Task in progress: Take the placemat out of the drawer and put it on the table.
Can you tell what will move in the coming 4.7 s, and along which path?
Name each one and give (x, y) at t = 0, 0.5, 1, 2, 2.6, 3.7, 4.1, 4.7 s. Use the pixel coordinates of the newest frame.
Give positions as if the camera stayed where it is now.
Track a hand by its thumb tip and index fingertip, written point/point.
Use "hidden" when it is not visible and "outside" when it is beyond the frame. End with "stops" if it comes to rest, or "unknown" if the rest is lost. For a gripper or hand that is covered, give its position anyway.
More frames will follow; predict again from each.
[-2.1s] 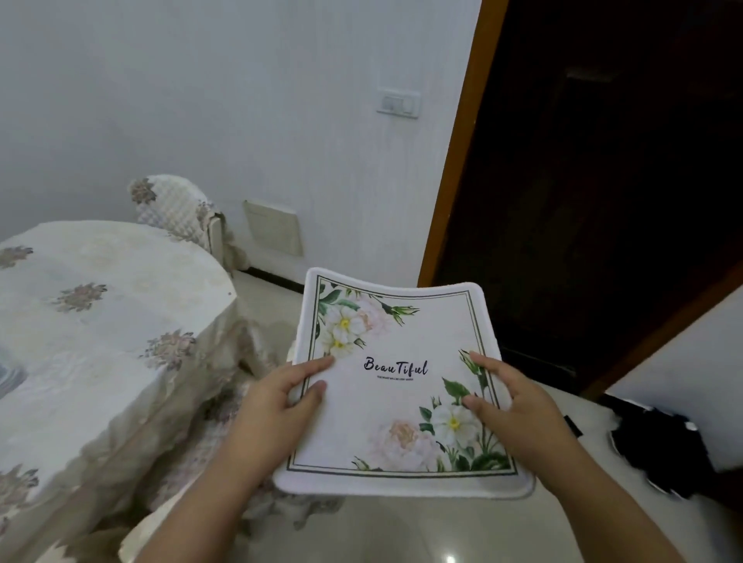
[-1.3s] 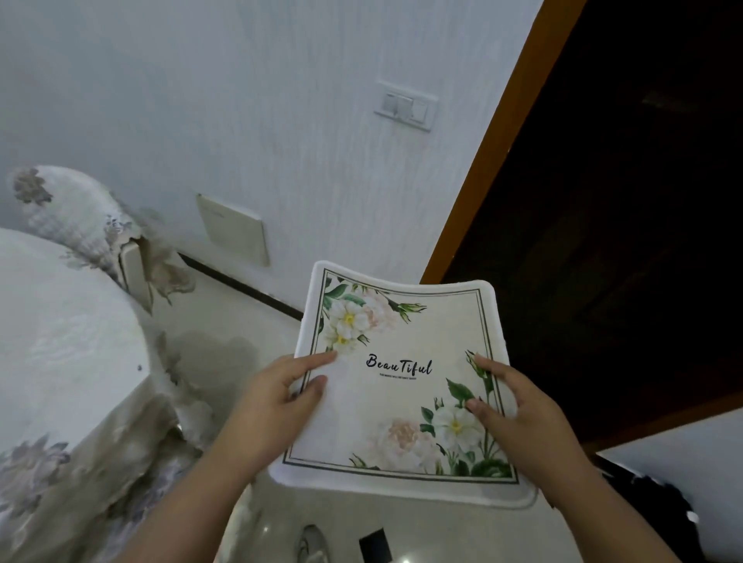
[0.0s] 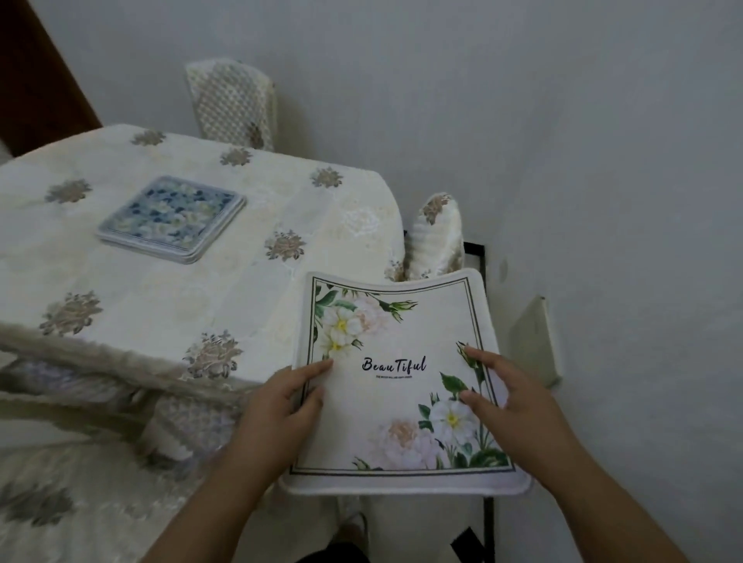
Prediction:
white floral placemat with 'BeauTiful' script: (398, 381) (389, 259) (367, 243) (354, 228) (347, 241) (341, 252) (339, 258) (338, 242)
left hand: (322, 387)/(333, 359) (331, 250)/(338, 232) (339, 260)/(336, 240) (354, 246)/(336, 236) (372, 259)/(344, 265) (353, 265)/(325, 269) (320, 260)/(297, 254) (368, 281)/(348, 286)
right hand: (460, 393)/(462, 348) (434, 250)/(433, 220) (404, 214)/(390, 193) (376, 193)/(358, 184) (381, 209)/(362, 206) (365, 225)/(346, 218) (333, 227)/(315, 220) (370, 239)/(353, 244)

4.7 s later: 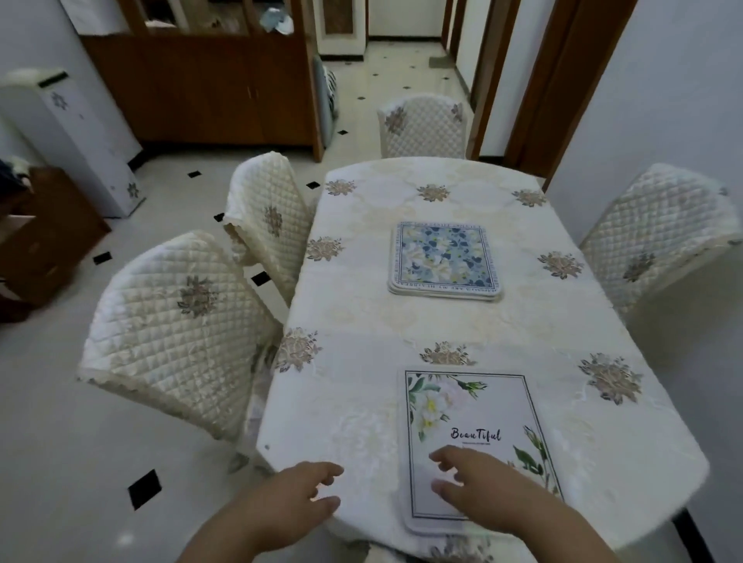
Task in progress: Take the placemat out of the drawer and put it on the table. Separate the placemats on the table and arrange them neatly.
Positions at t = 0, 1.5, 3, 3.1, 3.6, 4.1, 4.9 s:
blue floral placemat with lettered border: (445, 257) (445, 257) (443, 252) (441, 252) (414, 303) (416, 329) (163, 283)
left hand: (345, 494)/(349, 464) (327, 296)/(338, 278) (396, 272)/(404, 263) (395, 263)/(401, 253) (382, 309)/(391, 292) (374, 290)/(387, 284) (70, 257)/(76, 240)
right hand: (429, 479)/(427, 451) (385, 276)/(411, 274) (417, 266)/(429, 273) (422, 265)/(430, 270) (433, 316)/(450, 304) (449, 340)/(459, 313) (181, 265)/(184, 242)

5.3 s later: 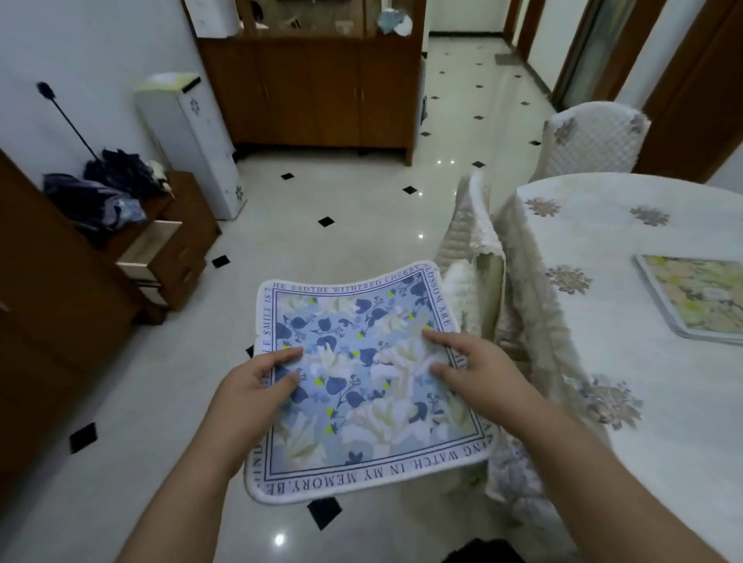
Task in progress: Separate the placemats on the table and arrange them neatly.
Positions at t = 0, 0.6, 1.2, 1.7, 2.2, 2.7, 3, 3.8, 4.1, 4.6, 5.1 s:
blue floral placemat with lettered border: (360, 377) (266, 271) (272, 151) (338, 114) (410, 101) (469, 107) (507, 129) (569, 214) (588, 224) (576, 218) (579, 222)
left hand: (298, 368)/(304, 349) (216, 276)/(223, 255) (237, 154)/(242, 140) (319, 106)/(326, 95) (394, 91)/(402, 82) (460, 96)/(470, 90) (506, 119)/(515, 115) (566, 198)/(575, 202) (583, 204)/(593, 208) (568, 198)/(578, 200) (570, 202)/(581, 204)
right hand: (432, 363)/(425, 328) (328, 272)/(324, 249) (318, 158)/(317, 143) (367, 126)/(375, 113) (434, 116)/(443, 104) (487, 122)/(499, 113) (518, 144)/(532, 141) (575, 238)/(591, 241) (598, 248)/(615, 253) (585, 241)/(603, 245) (587, 244)/(605, 247)

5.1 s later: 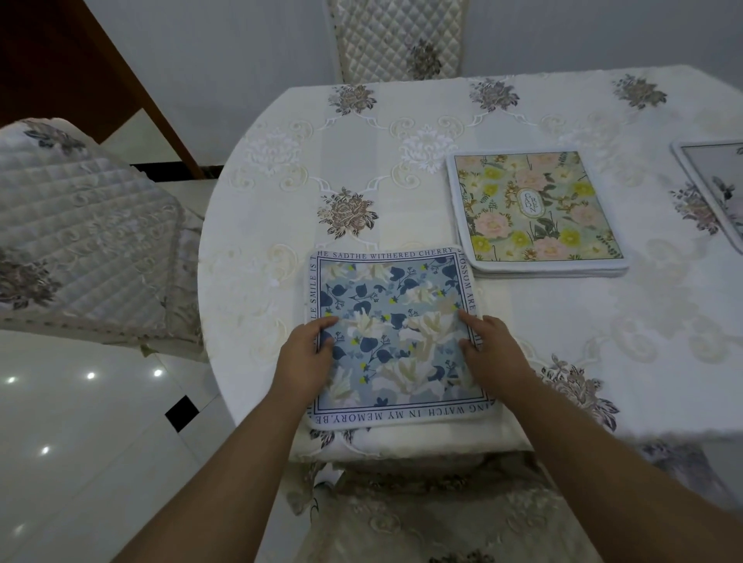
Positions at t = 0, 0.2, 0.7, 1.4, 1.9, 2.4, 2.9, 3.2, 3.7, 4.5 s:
yellow-green floral placemat: (534, 207) (534, 207) (534, 207) (534, 207) (534, 207) (534, 207) (534, 207) (534, 207) (534, 207) (549, 205)
left hand: (329, 337)/(335, 317) (336, 349)/(330, 315) (356, 342)/(335, 306) (375, 314)/(364, 280) (386, 302)/(377, 268) (366, 334)/(348, 297) (371, 374)/(359, 333) (357, 374)/(335, 332) (483, 326)/(476, 294) (494, 244)/(489, 222)
right hand: (462, 338)/(462, 308) (451, 354)/(462, 316) (444, 340)/(465, 305) (453, 284)/(477, 261) (410, 282)/(422, 249) (438, 340)/(467, 306) (431, 373)/(456, 330) (477, 387)/(506, 354) (612, 327)/(608, 313) (619, 230)/(604, 223)

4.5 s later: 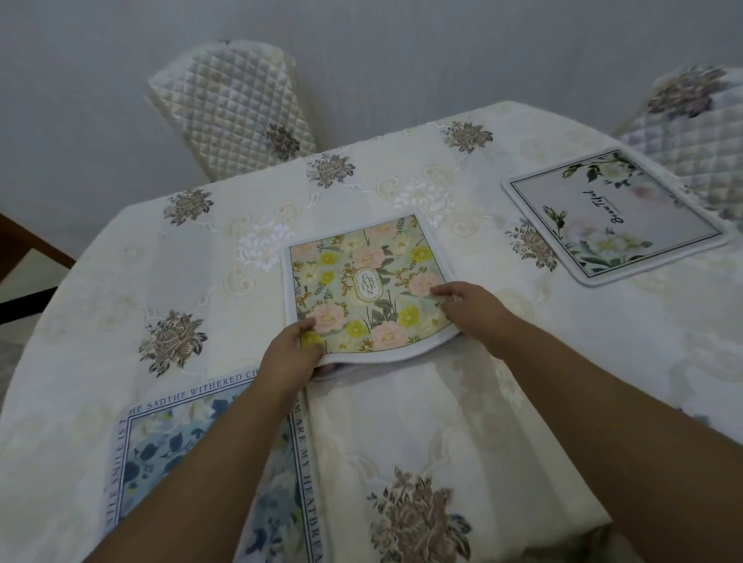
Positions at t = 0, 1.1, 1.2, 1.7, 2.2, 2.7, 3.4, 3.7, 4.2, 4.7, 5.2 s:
yellow-green floral placemat: (369, 287) outside outside outside (654, 477) (569, 373) (549, 380) (553, 380) (544, 383) (539, 405) (539, 405)
left hand: (317, 347)/(314, 319) outside outside outside outside/(584, 522) (522, 451)/(506, 412) (518, 470)/(489, 427) (561, 453)/(524, 407) (512, 361)/(476, 328) (369, 343)/(336, 331) (324, 334)/(312, 320)
right hand: (443, 298)/(431, 291) outside outside outside outside (688, 396)/(659, 358) (669, 423)/(649, 384) (647, 444)/(631, 386) (544, 332)/(539, 292) (465, 311)/(460, 289) (451, 295)/(445, 282)

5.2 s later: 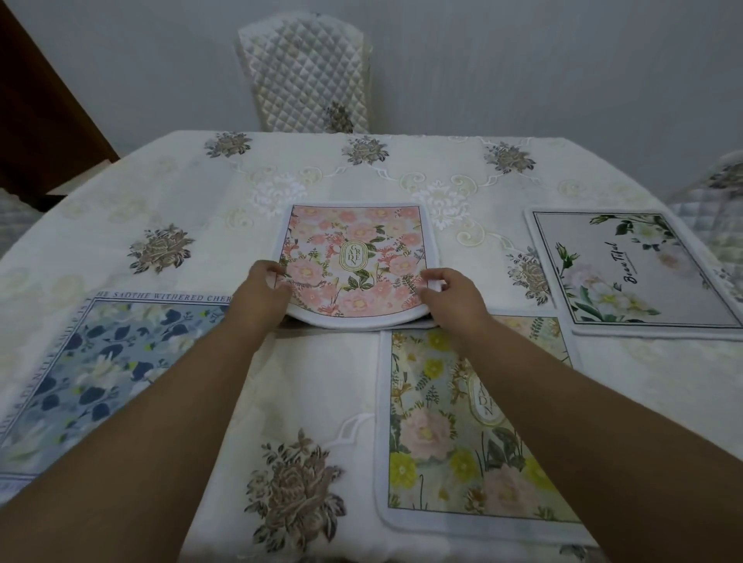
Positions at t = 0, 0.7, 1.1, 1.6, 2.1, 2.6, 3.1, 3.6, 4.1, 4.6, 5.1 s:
pink floral placemat: (354, 259) (442, 376) outside hidden hidden hidden hidden outside outside (100, 217) (119, 222)
left hand: (287, 282)/(281, 267) (289, 446)/(309, 396) unknown
right hand: (421, 289)/(422, 275) (668, 481)/(628, 406) unknown

